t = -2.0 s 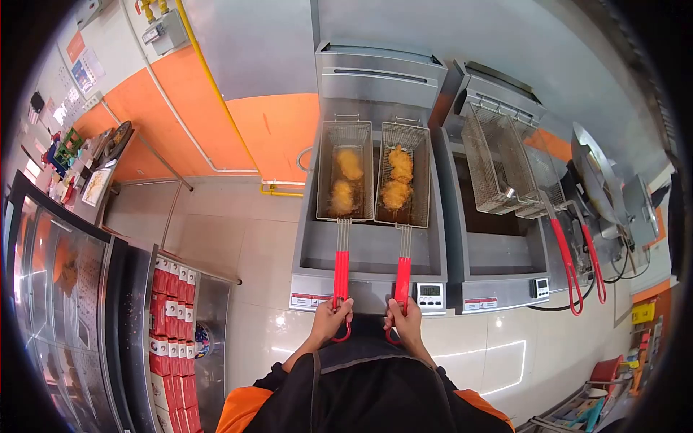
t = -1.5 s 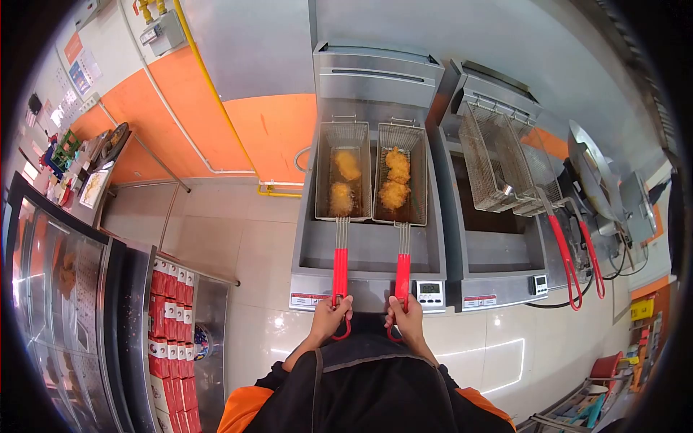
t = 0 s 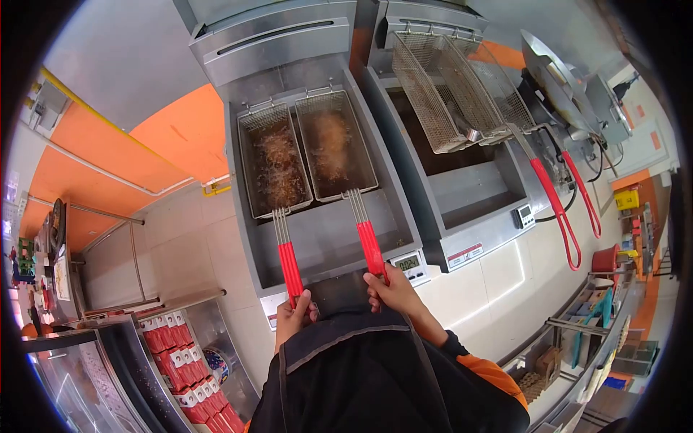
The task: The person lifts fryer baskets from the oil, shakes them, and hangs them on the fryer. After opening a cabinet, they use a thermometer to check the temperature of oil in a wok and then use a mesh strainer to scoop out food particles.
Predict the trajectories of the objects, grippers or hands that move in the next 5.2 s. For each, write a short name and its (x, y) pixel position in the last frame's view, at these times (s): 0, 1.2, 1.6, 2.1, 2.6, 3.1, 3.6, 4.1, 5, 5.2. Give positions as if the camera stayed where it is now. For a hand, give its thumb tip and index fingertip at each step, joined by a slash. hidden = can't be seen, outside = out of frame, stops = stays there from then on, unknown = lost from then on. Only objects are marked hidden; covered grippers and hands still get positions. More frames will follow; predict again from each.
wire fryer basket with red handle: (275, 170) (266, 175) (264, 182) (267, 185) (258, 203) (251, 208) (254, 205) (253, 208) (256, 219) (254, 217)
wire fryer basket with red handle: (337, 155) (329, 157) (331, 160) (336, 165) (327, 177) (323, 180) (323, 180) (323, 178) (324, 186) (318, 196)
left hand: (308, 290)/(311, 305) (307, 289)/(314, 304) (309, 291)/(316, 305) (319, 288)/(326, 301) (310, 294)/(316, 308) stops
right hand: (366, 276)/(370, 277) (367, 271)/(372, 271) (368, 269)/(373, 272) (371, 276)/(376, 279) (376, 274)/(381, 273) (374, 274)/(379, 276) (377, 272)/(380, 273) (377, 272)/(381, 273) (377, 273)/(380, 274) (374, 282)/(383, 283)

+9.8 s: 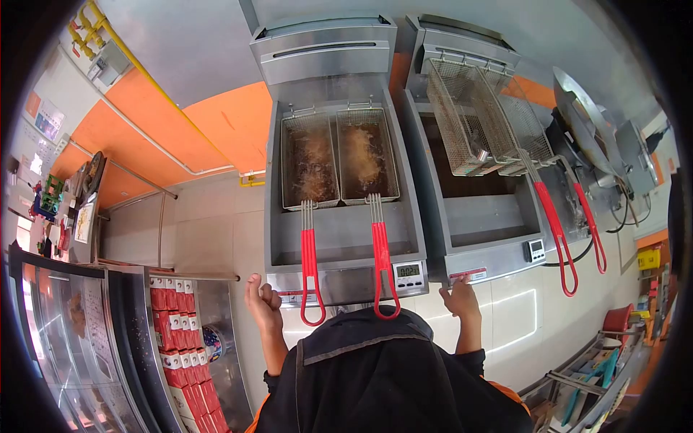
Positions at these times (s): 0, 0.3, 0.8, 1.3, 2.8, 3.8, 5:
wire fryer basket with red handle: (309, 169) (309, 169) (309, 169) (309, 169) (304, 169) (295, 178) (295, 178)
wire fryer basket with red handle: (367, 165) (367, 165) (367, 165) (367, 165) (365, 162) (363, 162) (368, 123)
left hand: (256, 276)/(258, 280) (258, 278)/(261, 280) (259, 280)/(261, 282) (276, 284)/(287, 287) (326, 278)/(324, 289) (351, 280)/(334, 278) (424, 333)/(388, 329)
right hand: (442, 291)/(464, 277) (442, 290)/(464, 275) (441, 289)/(463, 277) (446, 276)/(453, 283) (369, 270)/(372, 276) (364, 241)/(366, 245) (380, 225)/(381, 235)

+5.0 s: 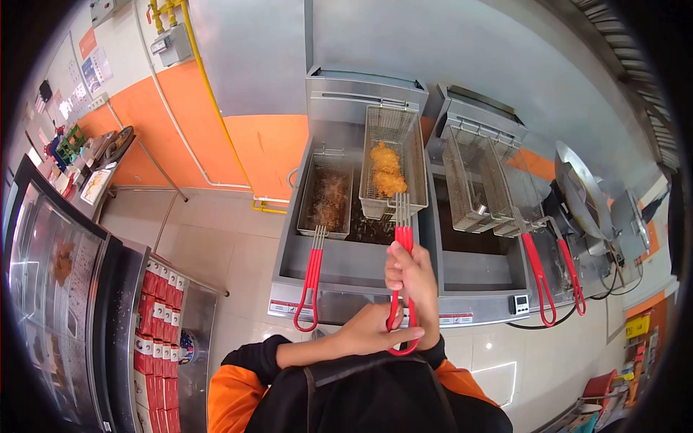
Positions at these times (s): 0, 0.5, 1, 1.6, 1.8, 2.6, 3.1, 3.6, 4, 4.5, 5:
wire fryer basket with red handle: (327, 202) (327, 202) (323, 195) (320, 182) (321, 175) (324, 155) (325, 164) (323, 204) stops
left hand: (420, 335)/(388, 330) (399, 322)/(389, 324) (328, 307)/(313, 312) (325, 331)/(315, 327) (324, 332)/(311, 332) (319, 308)/(298, 315) (311, 300)/(298, 307) (290, 302)/(304, 317) (324, 311)/(333, 321) (300, 376)/(316, 375) outside
right hand: (395, 241)/(394, 252) (413, 233)/(400, 239) (311, 264)/(306, 267) (301, 271)/(307, 278) (298, 268)/(304, 277) (292, 220)/(301, 231) (301, 220)/(296, 228) (415, 318)/(419, 319) (409, 314)/(412, 313) (382, 336)/(381, 334) outside

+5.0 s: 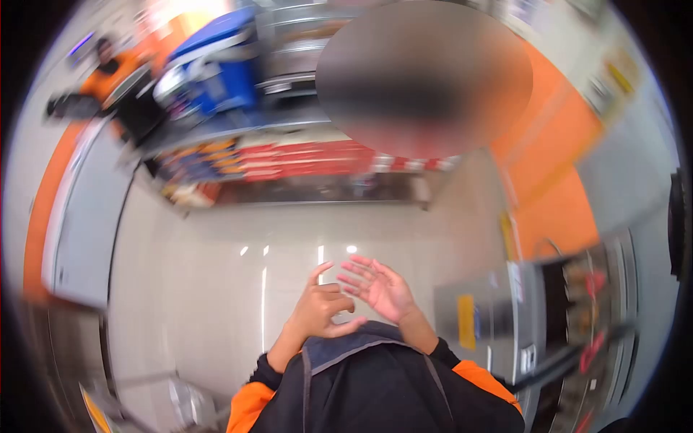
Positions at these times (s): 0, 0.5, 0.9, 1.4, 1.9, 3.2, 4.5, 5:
steel cabinet door with yellow label: (466, 316) (466, 316) (466, 316) (466, 314) (456, 321) (446, 331) outside hidden
left hand: (363, 315)/(350, 311) (198, 287)/(189, 291) (220, 321)/(219, 327) (281, 374)/(288, 375) (302, 408)/(311, 409) (334, 414)/(343, 415) outside outside
right hand: (380, 260)/(350, 263) (168, 256)/(168, 255) (347, 312)/(348, 314) (476, 355)/(481, 349) (456, 363)/(459, 362) (431, 370)/(430, 362) outside unknown

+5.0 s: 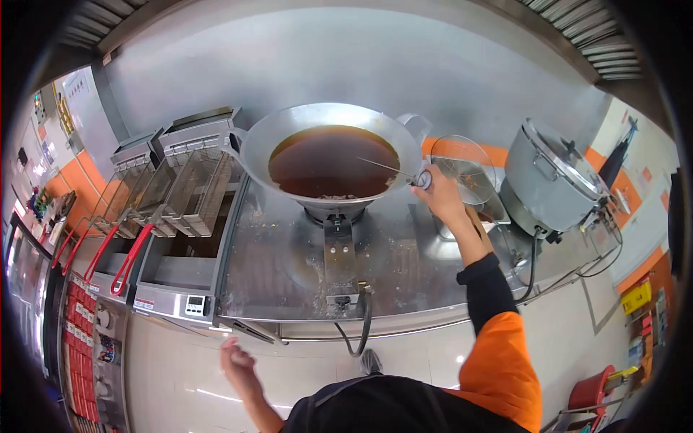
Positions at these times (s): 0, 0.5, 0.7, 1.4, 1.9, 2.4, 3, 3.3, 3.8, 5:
dial probe thermometer: (409, 176) (416, 168) (427, 173) (541, 228) (539, 218) (548, 210) (579, 221) (574, 227) (542, 233) (486, 232)
mesh strainer with wooden handle: (465, 181) (465, 181) (465, 181) (465, 181) (465, 181) (471, 186) (478, 188) (480, 186) (488, 195) (468, 179)
left hand: (229, 344)/(233, 340) (319, 294)/(320, 293) (319, 286)/(320, 286) (356, 270)/(356, 274) (480, 250)/(486, 262) (493, 240)/(493, 248) (502, 233)/(505, 240) (506, 234)/(507, 238) (514, 244)/(516, 246) (480, 228)/(487, 230)
right hand: (414, 189)/(427, 169) (421, 192)/(433, 174) (430, 196)/(443, 176) (548, 234)/(552, 233) (540, 230)/(546, 235) (539, 227)/(550, 215) (572, 242)/(582, 233) (566, 248)/(577, 240) (532, 234)/(543, 231) (505, 227)/(510, 217)

